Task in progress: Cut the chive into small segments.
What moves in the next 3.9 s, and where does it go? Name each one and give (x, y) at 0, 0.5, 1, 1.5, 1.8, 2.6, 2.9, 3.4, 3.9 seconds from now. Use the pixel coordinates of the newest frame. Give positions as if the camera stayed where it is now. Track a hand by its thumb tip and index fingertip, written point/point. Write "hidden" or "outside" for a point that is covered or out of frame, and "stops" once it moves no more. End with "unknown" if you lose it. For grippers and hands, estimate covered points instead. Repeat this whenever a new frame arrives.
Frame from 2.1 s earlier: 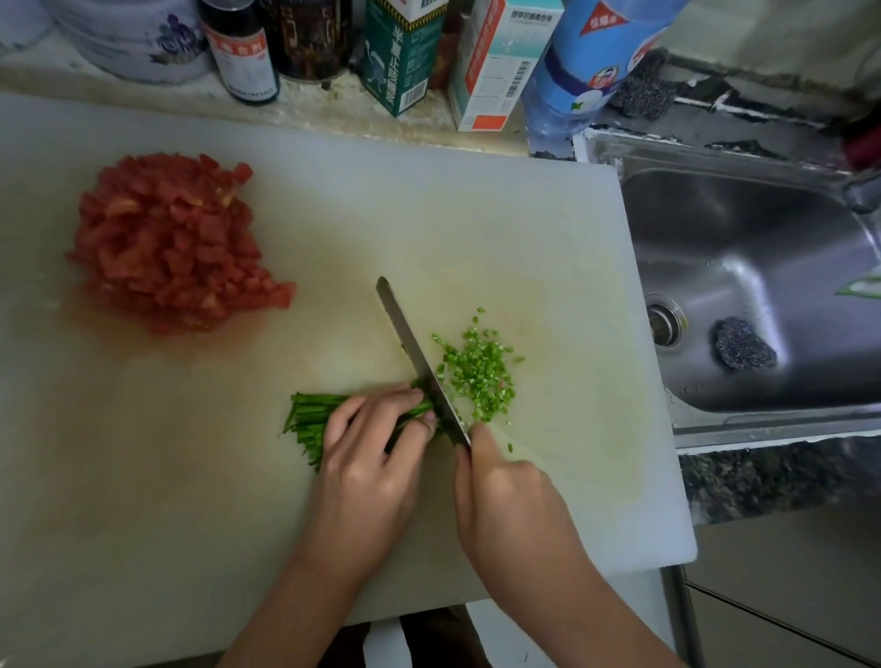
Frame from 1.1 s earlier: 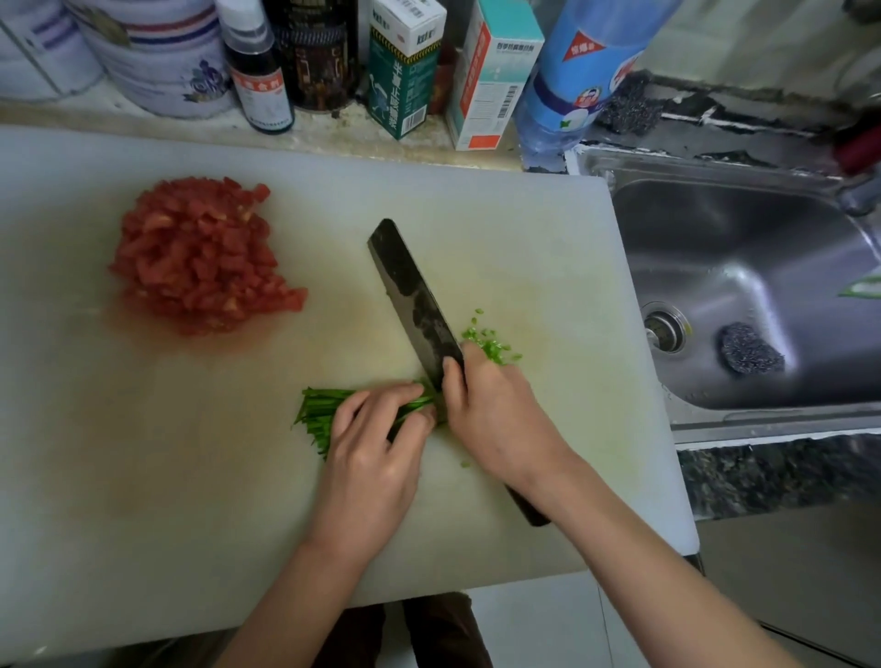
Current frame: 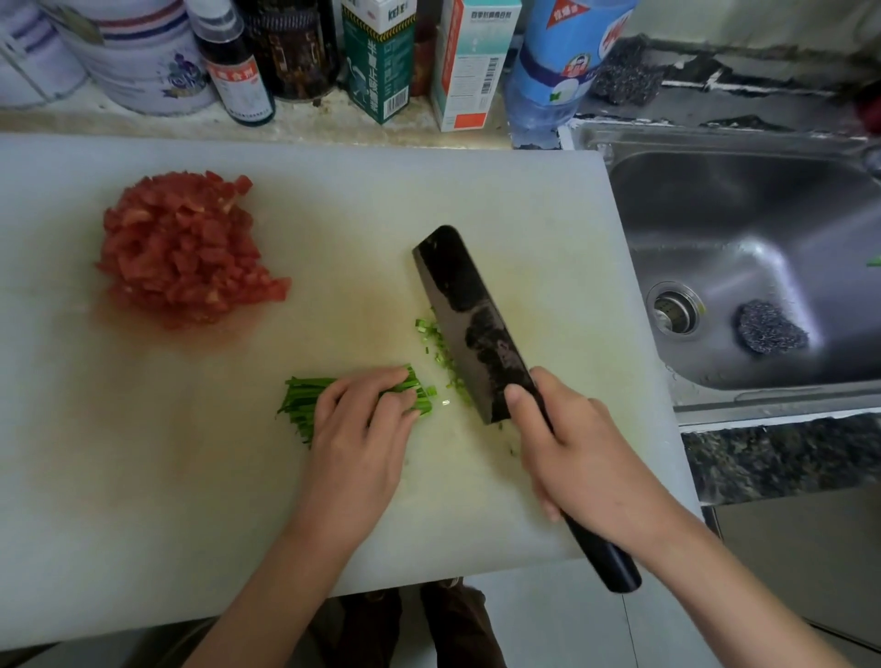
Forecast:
black-handled kitchen cleaver: (485, 347) (455, 380) (435, 383) (424, 386) (416, 366) (418, 373) (420, 379) (419, 354) (425, 356)
left hand: (409, 401)/(402, 398) (406, 402)/(397, 405) (407, 406)/(397, 408) (395, 410)/(398, 392) (396, 409)/(401, 396) (392, 408)/(397, 406) (394, 408)/(398, 406) (410, 428)/(400, 400) (424, 453)/(404, 397)
right hand: (505, 385)/(525, 423) (481, 444)/(494, 475) (467, 447)/(465, 450) (457, 472)/(470, 465) (444, 436)/(454, 445) (437, 433)/(441, 436) (432, 467)/(446, 460) (427, 400)/(435, 404) (436, 398)/(443, 408)

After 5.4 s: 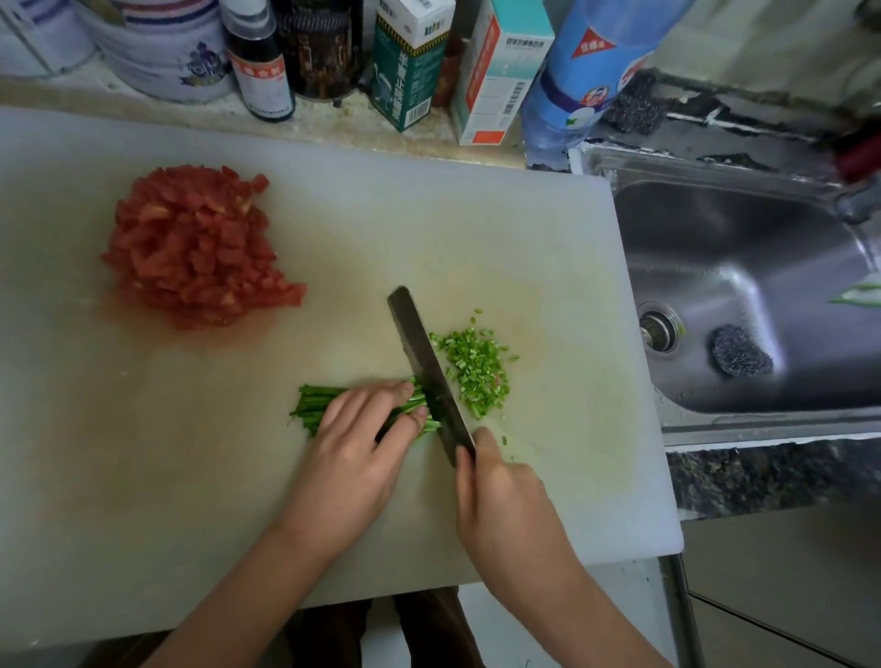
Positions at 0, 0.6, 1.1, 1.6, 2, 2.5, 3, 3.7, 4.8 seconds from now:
black-handled kitchen cleaver: (436, 388) (471, 337) (458, 401) (442, 399) (428, 390) (424, 392) (415, 372) (443, 430) (499, 414)
left hand: (405, 423)/(409, 417) (405, 430)/(409, 416) (409, 423)/(401, 420) (410, 420)/(396, 425) (404, 417)/(397, 422) (407, 417)/(402, 422) (405, 418)/(401, 422) (403, 421)/(399, 427) (426, 447)/(400, 421)
right hand: (456, 441)/(457, 447) (491, 383)/(501, 419) (477, 466)/(488, 489) (468, 456)/(466, 448) (444, 459)/(455, 463) (454, 455)/(460, 438) (439, 429)/(442, 416) (457, 487)/(463, 481) (521, 467)/(529, 501)

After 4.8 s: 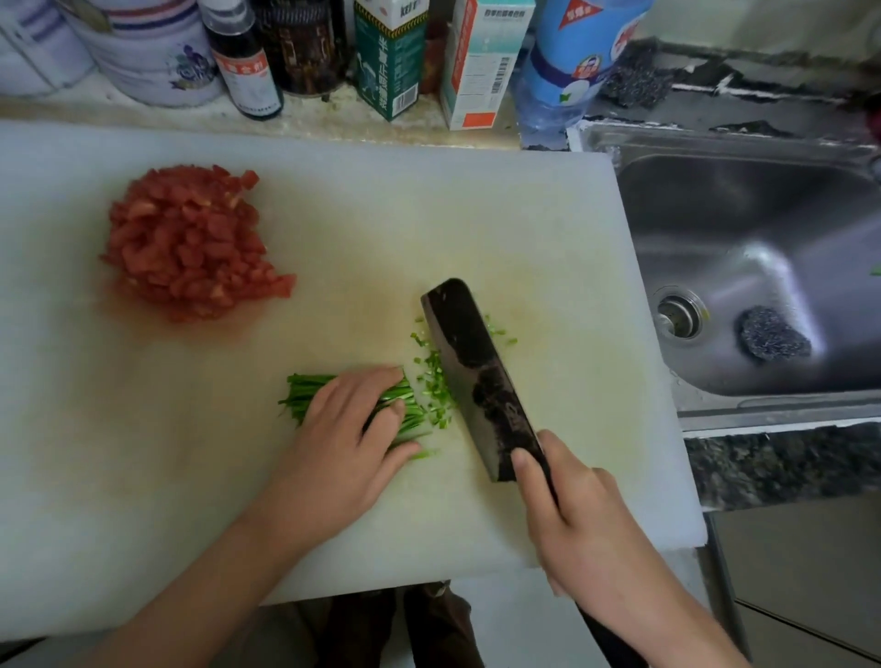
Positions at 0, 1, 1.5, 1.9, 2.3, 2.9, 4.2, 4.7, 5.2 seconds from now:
black-handled kitchen cleaver: (489, 395) (524, 416) (522, 421) (517, 408) (530, 366) (430, 393) (408, 386) (425, 404) (415, 380)
left hand: (419, 435)/(393, 409) (399, 419)/(392, 403) (412, 444)/(394, 403) (402, 427)/(390, 407) (391, 424)/(395, 401) (387, 431)/(388, 403) (393, 415)/(384, 401) stops
right hand: (514, 450)/(523, 485) (542, 474)/(563, 511) (544, 481)/(564, 517) (538, 468)/(553, 505) (544, 429)/(565, 466) (468, 503)/(465, 484) (419, 561)/(438, 499) (444, 497)/(450, 481) (431, 440)/(435, 430)

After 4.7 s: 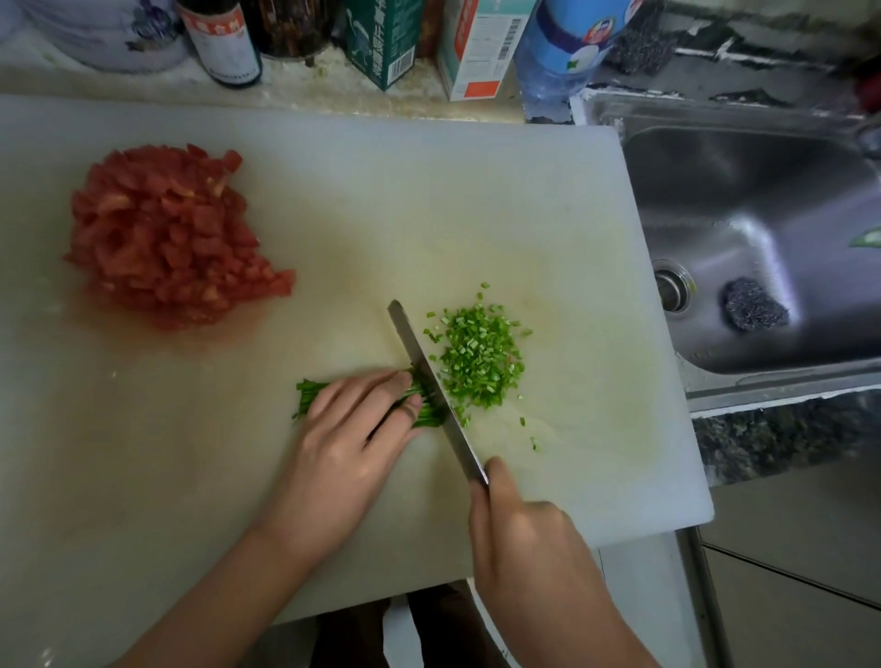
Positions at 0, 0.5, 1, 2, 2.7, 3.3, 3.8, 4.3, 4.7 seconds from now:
black-handled kitchen cleaver: (445, 405) (435, 383) (440, 355) (465, 403) (442, 404) (429, 385) (419, 366) (429, 385) (418, 356)
right hand: (471, 499)/(476, 483) (459, 446)/(457, 432) (454, 397)/(460, 416) (498, 470)/(498, 486) (472, 491)/(481, 486) (460, 483)/(465, 479) (444, 439)/(445, 427) (450, 445)/(449, 431) (436, 421)/(437, 421)

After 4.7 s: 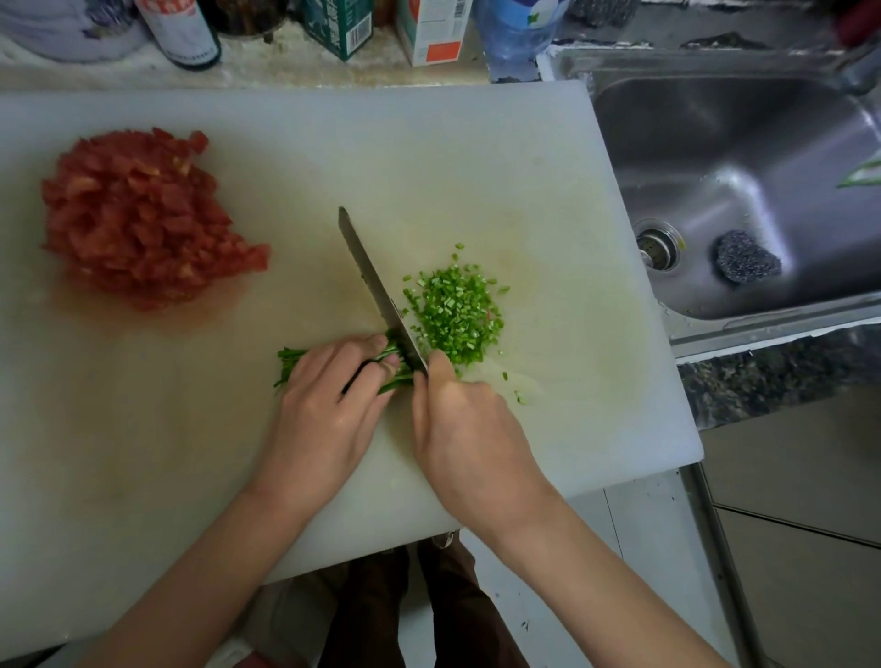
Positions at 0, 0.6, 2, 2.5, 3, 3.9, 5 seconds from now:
black-handled kitchen cleaver: (394, 314) (397, 300) (440, 363) (417, 343) (418, 340) (423, 340) (415, 369)
left hand: (387, 376)/(380, 364) (393, 380)/(389, 360) (391, 387)/(383, 369) (393, 385)/(380, 368) (413, 416)/(383, 364) (393, 383)/(381, 362) (381, 386)/(379, 367)
right hand: (415, 376)/(418, 378) (410, 342)/(416, 354) (470, 465)/(469, 471) (436, 428)/(439, 441) (440, 429)/(437, 434) (457, 425)/(468, 443) (445, 452)/(460, 444)

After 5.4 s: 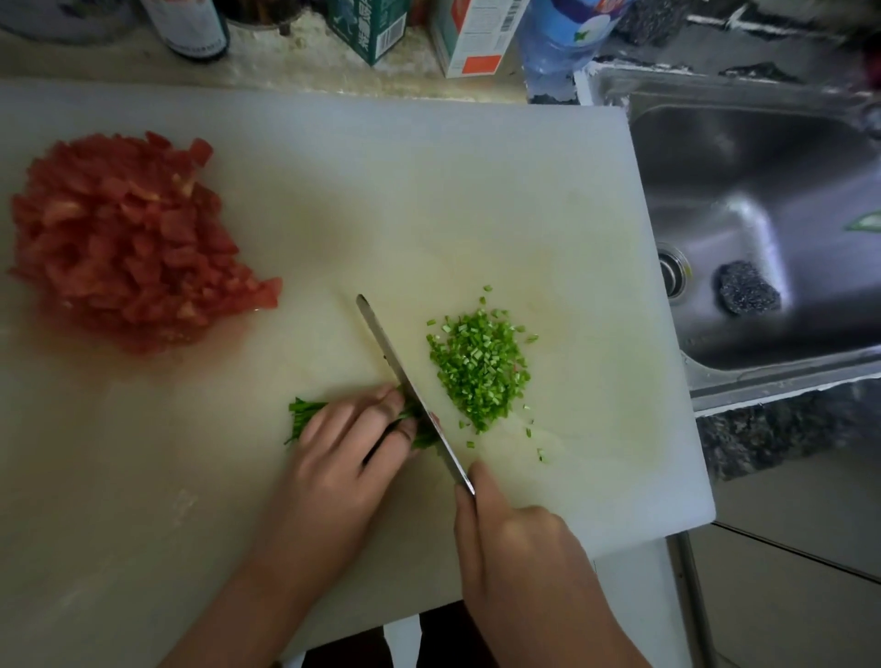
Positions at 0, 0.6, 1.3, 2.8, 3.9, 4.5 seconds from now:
black-handled kitchen cleaver: (423, 408) (414, 386) (430, 405) (473, 423) (427, 424) (428, 425)
left hand: (402, 438)/(404, 424) (401, 433)/(399, 429) (407, 440)/(402, 431) (406, 434)/(386, 417) (417, 443)/(391, 434) (395, 435)/(393, 432)
right hand: (459, 508)/(464, 505) (440, 471)/(449, 476) (443, 465)/(446, 471) (505, 504)/(498, 514) (457, 515)/(469, 511) (461, 513)/(468, 510)

